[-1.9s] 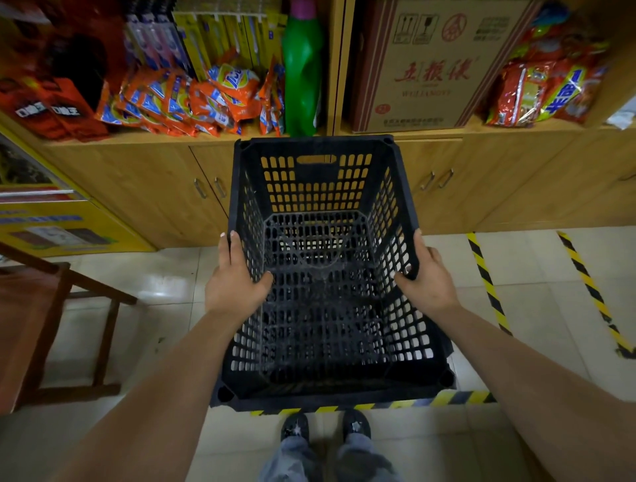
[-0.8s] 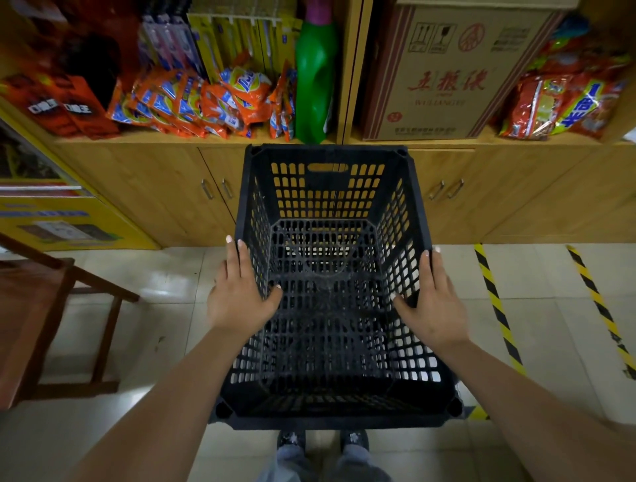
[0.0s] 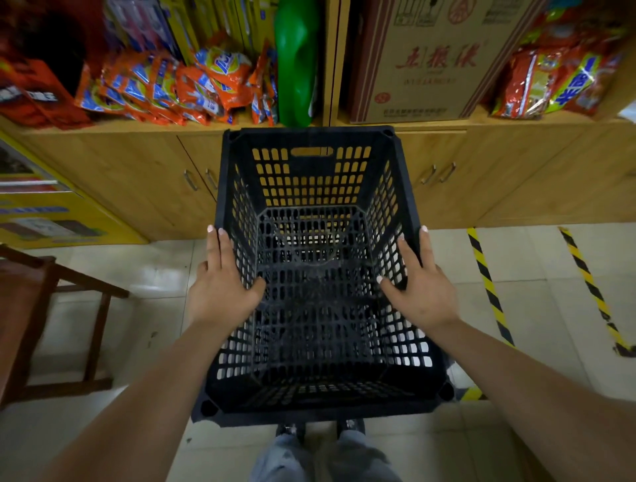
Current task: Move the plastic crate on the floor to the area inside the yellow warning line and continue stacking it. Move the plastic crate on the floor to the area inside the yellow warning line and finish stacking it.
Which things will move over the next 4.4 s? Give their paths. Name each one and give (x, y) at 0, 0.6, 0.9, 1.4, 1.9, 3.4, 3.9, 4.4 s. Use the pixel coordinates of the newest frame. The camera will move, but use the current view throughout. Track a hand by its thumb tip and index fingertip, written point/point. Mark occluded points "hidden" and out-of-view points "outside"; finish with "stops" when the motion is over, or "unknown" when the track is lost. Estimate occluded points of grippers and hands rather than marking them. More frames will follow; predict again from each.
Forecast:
black plastic crate: (316, 278) (335, 263) stops
left hand: (262, 275)/(221, 227) (266, 301)/(249, 247) (354, 382)/(356, 313) outside unknown
right hand: (379, 275)/(399, 237) (386, 337)/(419, 299) (444, 478)/(496, 437) outside unknown

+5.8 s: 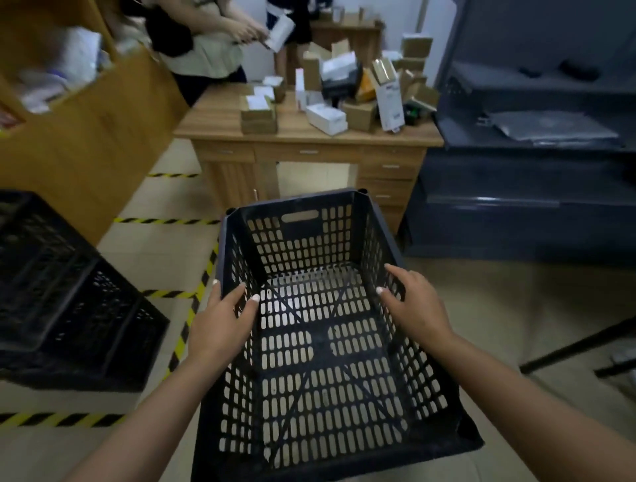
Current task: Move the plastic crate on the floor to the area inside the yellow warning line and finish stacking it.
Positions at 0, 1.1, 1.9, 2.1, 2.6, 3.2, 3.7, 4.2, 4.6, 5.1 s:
black plastic crate: (323, 338) (171, 271) outside outside outside outside outside outside outside outside
left hand: (254, 295)/(242, 282) (43, 233)/(1, 239) outside outside outside outside outside outside outside outside
right hand: (379, 287)/(387, 260) (187, 169)/(182, 156) outside outside outside outside outside outside outside outside

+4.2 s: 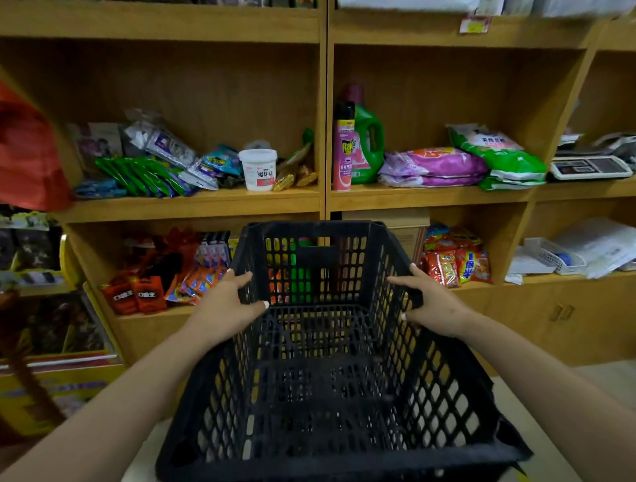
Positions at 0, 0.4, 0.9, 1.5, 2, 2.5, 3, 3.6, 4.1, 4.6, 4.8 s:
black plastic crate: (326, 358) (328, 357) (327, 345) (324, 350) (326, 352) (321, 350) (325, 353) (340, 356) stops
left hand: (269, 302)/(250, 267) (273, 292)/(255, 267) (277, 284)/(260, 262) (273, 290)/(256, 270) (276, 274)/(260, 256) (271, 281)/(253, 267) (278, 284)/(256, 269) (286, 295)/(284, 265) (277, 276)/(283, 250) (286, 268)/(307, 243) (281, 259)/(304, 241)
right hand: (404, 318)/(385, 276) (391, 304)/(373, 273) (383, 294)/(375, 258) (386, 300)/(390, 267) (398, 303)/(393, 267) (382, 291)/(387, 264) (380, 286)/(395, 265) (329, 297)/(355, 272) (305, 301)/(337, 279) (292, 316)/(332, 296) (278, 322)/(318, 306)

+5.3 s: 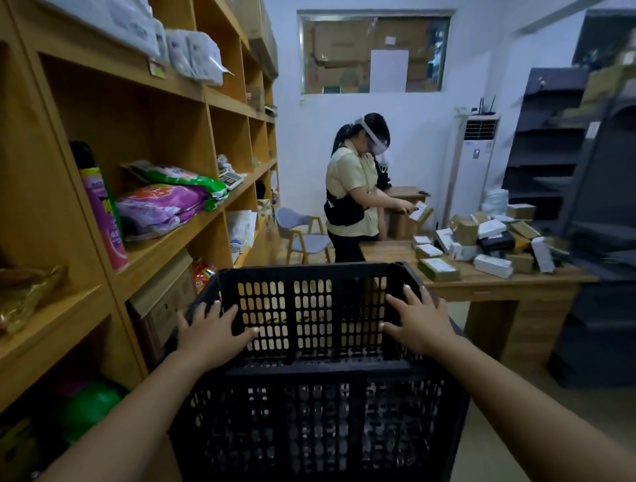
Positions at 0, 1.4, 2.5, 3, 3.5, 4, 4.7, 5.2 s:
black plastic crate: (318, 370) (317, 372) (307, 364) (309, 367) (309, 365) (302, 366) (306, 366) (310, 360)
left hand: (259, 325)/(236, 300) (238, 307)/(224, 298) (229, 309)/(212, 290) (228, 312)/(210, 285) (226, 324)/(211, 295) (225, 322)/(209, 294) (230, 338)/(212, 312) (233, 337)/(217, 319)
right hand: (379, 322)/(387, 292) (400, 307)/(399, 289) (394, 303)/(388, 291) (391, 311)/(387, 297) (389, 310)/(387, 297) (387, 312)/(388, 299) (378, 336)/(386, 321) (379, 336)/(389, 330)

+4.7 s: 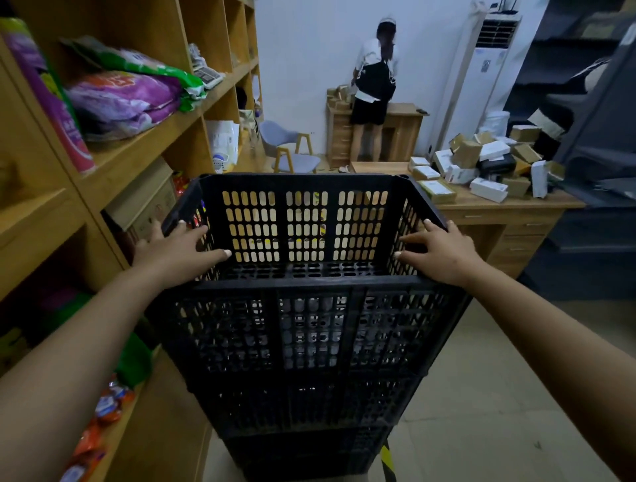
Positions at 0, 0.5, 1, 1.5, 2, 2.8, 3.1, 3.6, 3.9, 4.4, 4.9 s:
left hand: (231, 250)/(207, 222) (235, 249)/(213, 230) (233, 261)/(222, 261) (223, 256)/(215, 255) (227, 255)/(212, 242) (231, 251)/(213, 235) (231, 253)/(215, 239) (234, 254)/(218, 243) (235, 254)/(219, 243) (234, 255)/(218, 247) (230, 250)/(215, 243)
right hand: (394, 249)/(400, 235) (394, 250)/(402, 244) (396, 245)/(402, 243) (387, 245)/(400, 248) (387, 250)/(397, 251) (391, 246)/(404, 247) (391, 254)/(406, 260) (388, 258)/(401, 262) (387, 253)/(404, 256) (390, 253)/(403, 256) (382, 265)/(418, 278)

